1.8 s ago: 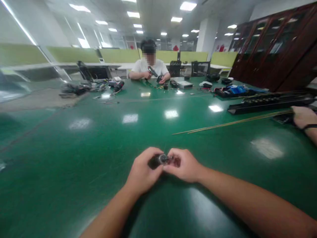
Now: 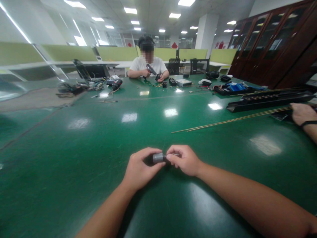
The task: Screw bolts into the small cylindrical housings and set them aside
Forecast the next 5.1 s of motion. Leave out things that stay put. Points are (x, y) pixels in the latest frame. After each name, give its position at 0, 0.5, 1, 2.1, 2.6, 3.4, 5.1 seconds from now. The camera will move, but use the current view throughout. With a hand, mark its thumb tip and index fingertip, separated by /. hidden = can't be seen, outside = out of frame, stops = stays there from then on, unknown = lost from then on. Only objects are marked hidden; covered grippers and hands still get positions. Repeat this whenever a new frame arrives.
small cylindrical metal housing with dark stem: (158, 158) (156, 157) (156, 157) (155, 156) (154, 155) (138, 143) hidden
left hand: (164, 162)/(162, 154) (163, 162)/(161, 153) (163, 161)/(160, 152) (162, 161)/(159, 152) (162, 160)/(158, 151) (135, 139)/(142, 138) (125, 200)/(125, 183)
right hand: (167, 157)/(168, 160) (167, 155)/(169, 160) (167, 154)/(170, 160) (168, 154)/(171, 159) (169, 153)/(171, 159) (172, 145)/(173, 156) (161, 169)/(161, 167)

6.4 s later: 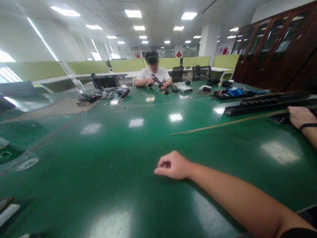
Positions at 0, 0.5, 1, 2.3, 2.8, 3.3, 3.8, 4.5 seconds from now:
small cylindrical metal housing with dark stem: hidden hidden (85, 178) (151, 155) (150, 156) (152, 156) (151, 155) (148, 153)
right hand: (154, 174)/(159, 172) (159, 160)/(161, 170) (166, 151)/(166, 161) (165, 162)/(161, 154) (165, 161)/(162, 152) (163, 159)/(162, 157) (162, 159)/(163, 156) (162, 155)/(163, 155)

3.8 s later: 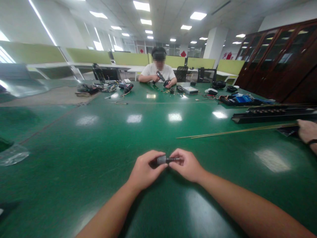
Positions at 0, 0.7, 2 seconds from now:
small cylindrical metal housing with dark stem: (161, 160) (159, 158) (157, 156)
left hand: (166, 164)/(165, 157) (164, 162)/(164, 154) (162, 159)/(161, 152)
right hand: (171, 164)/(171, 161) (170, 160)/(171, 160) (173, 154)/(174, 157)

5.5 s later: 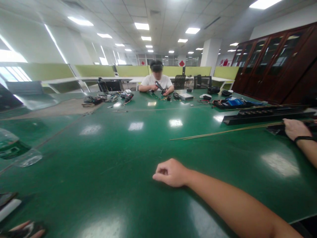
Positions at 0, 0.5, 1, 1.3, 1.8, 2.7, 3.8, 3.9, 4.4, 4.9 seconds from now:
small cylindrical metal housing with dark stem: hidden (129, 158) (157, 160) (157, 161) (158, 161) (158, 160) (155, 158) (155, 158) (156, 159) (155, 156)
right hand: (153, 178)/(157, 179) (156, 169)/(159, 169) (162, 169)/(162, 166) (161, 169)/(163, 167) (159, 169)/(164, 166) (158, 166)/(164, 165) (164, 160)/(163, 152) (164, 161)/(162, 152) (163, 161)/(161, 158) (162, 158)/(162, 159)

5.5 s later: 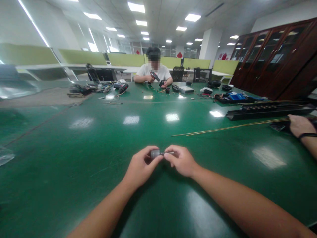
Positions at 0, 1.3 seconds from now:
small cylindrical metal housing with dark stem: (156, 154) (143, 147)
left hand: (162, 156)/(160, 151) (149, 144)/(149, 147)

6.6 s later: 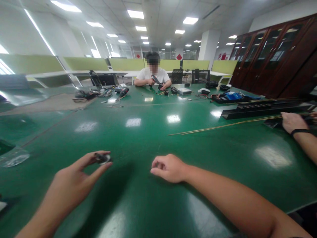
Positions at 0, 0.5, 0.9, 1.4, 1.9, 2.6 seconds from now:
right hand: (153, 173)/(153, 170) (160, 166)/(161, 161) (161, 166)/(161, 163) (161, 165)/(161, 161) (161, 166)/(159, 160) (163, 158)/(160, 149)

